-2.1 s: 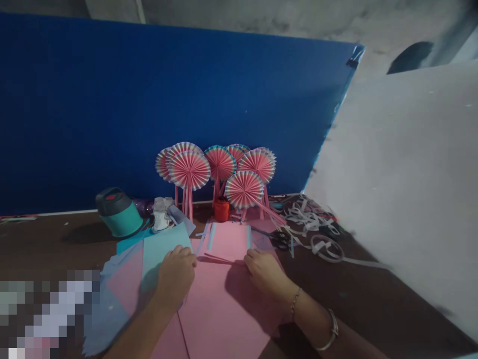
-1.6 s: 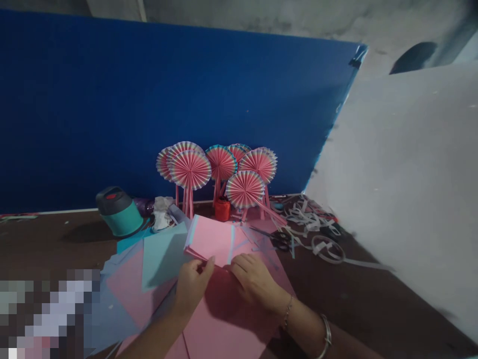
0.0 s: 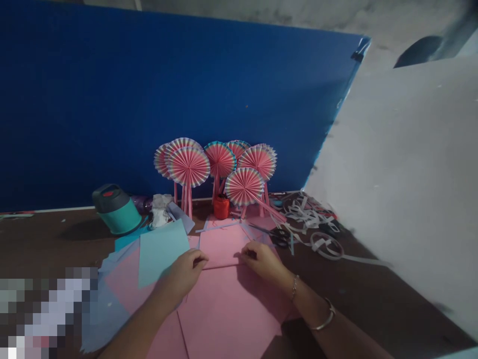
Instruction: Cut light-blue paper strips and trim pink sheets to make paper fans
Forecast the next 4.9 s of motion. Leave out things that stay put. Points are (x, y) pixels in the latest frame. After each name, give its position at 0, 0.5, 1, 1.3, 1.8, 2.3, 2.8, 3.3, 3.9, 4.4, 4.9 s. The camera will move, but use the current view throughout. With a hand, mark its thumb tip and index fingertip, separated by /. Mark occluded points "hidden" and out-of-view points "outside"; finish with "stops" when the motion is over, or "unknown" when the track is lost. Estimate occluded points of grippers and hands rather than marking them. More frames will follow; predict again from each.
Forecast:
pink paper sheet with light-blue edges: (222, 248) (222, 249) (221, 248) (222, 249) (223, 241) (201, 236) (225, 249) stops
left hand: (203, 261)/(207, 264) (202, 263)/(207, 268) (208, 271)/(225, 266) (197, 271)/(205, 277) (194, 262)/(204, 263) (206, 256)/(211, 264) (214, 271)/(223, 262) (206, 265)/(212, 271) (204, 260)/(208, 266) stops
right hand: (243, 256)/(243, 261) (245, 258)/(243, 262) (239, 268)/(232, 268) (244, 270)/(241, 273) (242, 260)/(238, 260) (232, 274)/(221, 268) (233, 268)/(229, 270) (245, 262)/(238, 264) (240, 255)/(243, 261) stops

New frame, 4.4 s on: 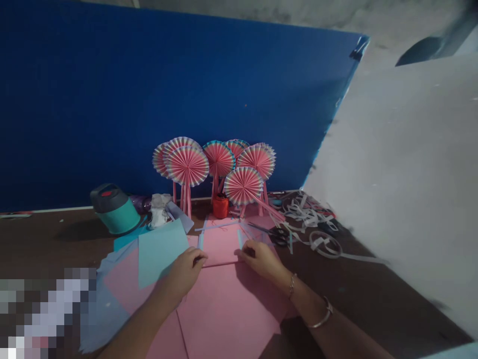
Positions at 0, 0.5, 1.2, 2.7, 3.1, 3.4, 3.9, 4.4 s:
pink paper sheet with light-blue edges: (221, 247) (221, 248) (221, 248) (214, 239) (216, 241) (217, 243) (220, 258) (221, 256)
left hand: (203, 258)/(207, 263) (204, 258)/(208, 265) (210, 268)/(219, 267) (203, 257)/(212, 240) unknown
right hand: (238, 252)/(244, 260) (241, 253)/(245, 261) (238, 263)/(231, 263) (233, 274)/(221, 263) (245, 243)/(256, 216) (240, 269)/(237, 252) (237, 271)/(230, 271) (243, 259)/(239, 263)

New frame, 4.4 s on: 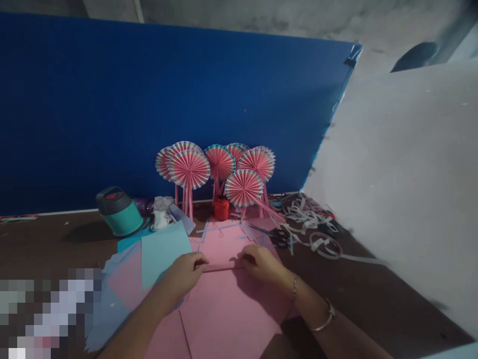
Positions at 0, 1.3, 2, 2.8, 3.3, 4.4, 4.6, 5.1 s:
pink paper sheet with light-blue edges: (223, 257) (223, 256) (219, 258) (228, 229) (209, 239) (223, 262) stops
left hand: (202, 266)/(209, 269) (204, 268)/(219, 263) (188, 266)/(195, 272) (195, 249)/(200, 239) (212, 259)/(216, 264) (207, 267)/(213, 271) (206, 264)/(213, 269) (203, 262)/(209, 262)
right hand: (244, 260)/(240, 264) (244, 260)/(236, 257) (245, 270)/(240, 270) (251, 243)/(243, 242) (230, 274)/(217, 267) (242, 259)/(238, 261) (241, 259)/(240, 263) (242, 255)/(243, 253)

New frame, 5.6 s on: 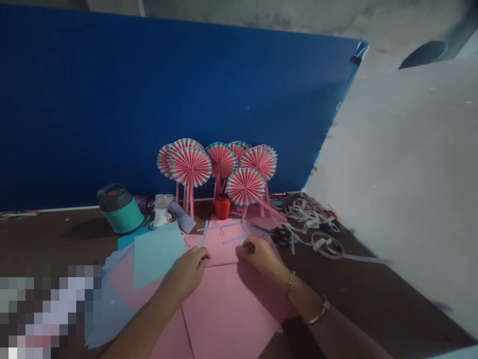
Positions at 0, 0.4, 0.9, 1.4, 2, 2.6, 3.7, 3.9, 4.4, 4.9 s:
pink paper sheet with light-blue edges: (223, 259) (223, 259) (222, 260) (218, 236) (221, 244) (225, 265) (224, 261) (224, 261) (226, 261) (217, 255)
left hand: (205, 259)/(209, 265) (205, 261)/(219, 257) (198, 267)/(208, 274) (199, 258)/(209, 256) (208, 254)/(215, 247) (214, 265)/(218, 271) (207, 257)/(212, 262) (207, 258)/(212, 262) (210, 267)/(227, 262) (189, 260)/(198, 268)
right hand: (241, 251)/(243, 252) (246, 254)/(241, 254) (246, 264)/(240, 265) (241, 254)/(234, 255) (236, 271)/(221, 261) (241, 266)/(230, 264) (242, 254)/(242, 259) (243, 254)/(242, 259) (241, 264)/(235, 265) (248, 262)/(243, 266)

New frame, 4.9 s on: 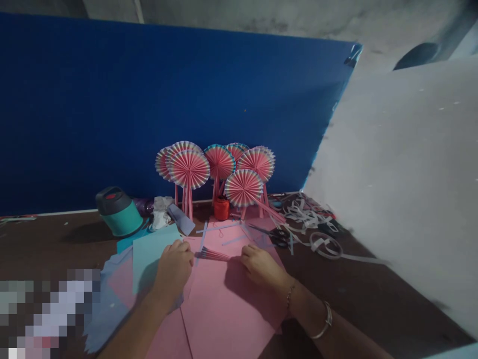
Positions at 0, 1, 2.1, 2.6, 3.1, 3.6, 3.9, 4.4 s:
pink paper sheet with light-blue edges: (216, 256) (218, 254) (222, 265) (222, 265) (225, 262) (217, 265) (217, 236) (215, 242)
left hand: (188, 262)/(197, 270) (212, 261)/(217, 262) (206, 261)/(210, 264) (204, 261)/(208, 265) (211, 268)/(223, 265) (189, 265)/(198, 272) (195, 258)/(205, 257) (208, 254)/(213, 251)
right hand: (246, 264)/(242, 267) (232, 267)/(220, 258) (238, 258)/(240, 262) (237, 256)/(240, 262) (237, 267)/(233, 267) (244, 268)/(240, 269) (241, 256)/(235, 259) (233, 276)/(219, 270)

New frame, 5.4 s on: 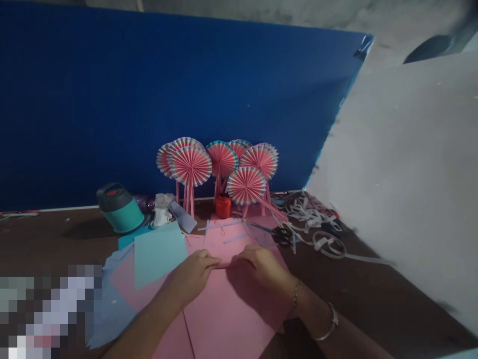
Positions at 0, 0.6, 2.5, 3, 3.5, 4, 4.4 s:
pink paper sheet with light-blue edges: (225, 264) (225, 264) (211, 245) (214, 245) (213, 239) (197, 232) (182, 239)
left hand: (211, 264)/(224, 263) (210, 262)/(223, 257) (214, 244)/(210, 245) (197, 233)/(194, 236) (199, 238)/(193, 231) (174, 232)/(173, 229) (160, 235)/(159, 229)
right hand: (243, 260)/(234, 264) (244, 255)/(239, 258) (223, 261)/(222, 258) (225, 251)/(224, 256) (230, 244)/(231, 249) (241, 271)/(238, 261) (244, 277)/(241, 258)

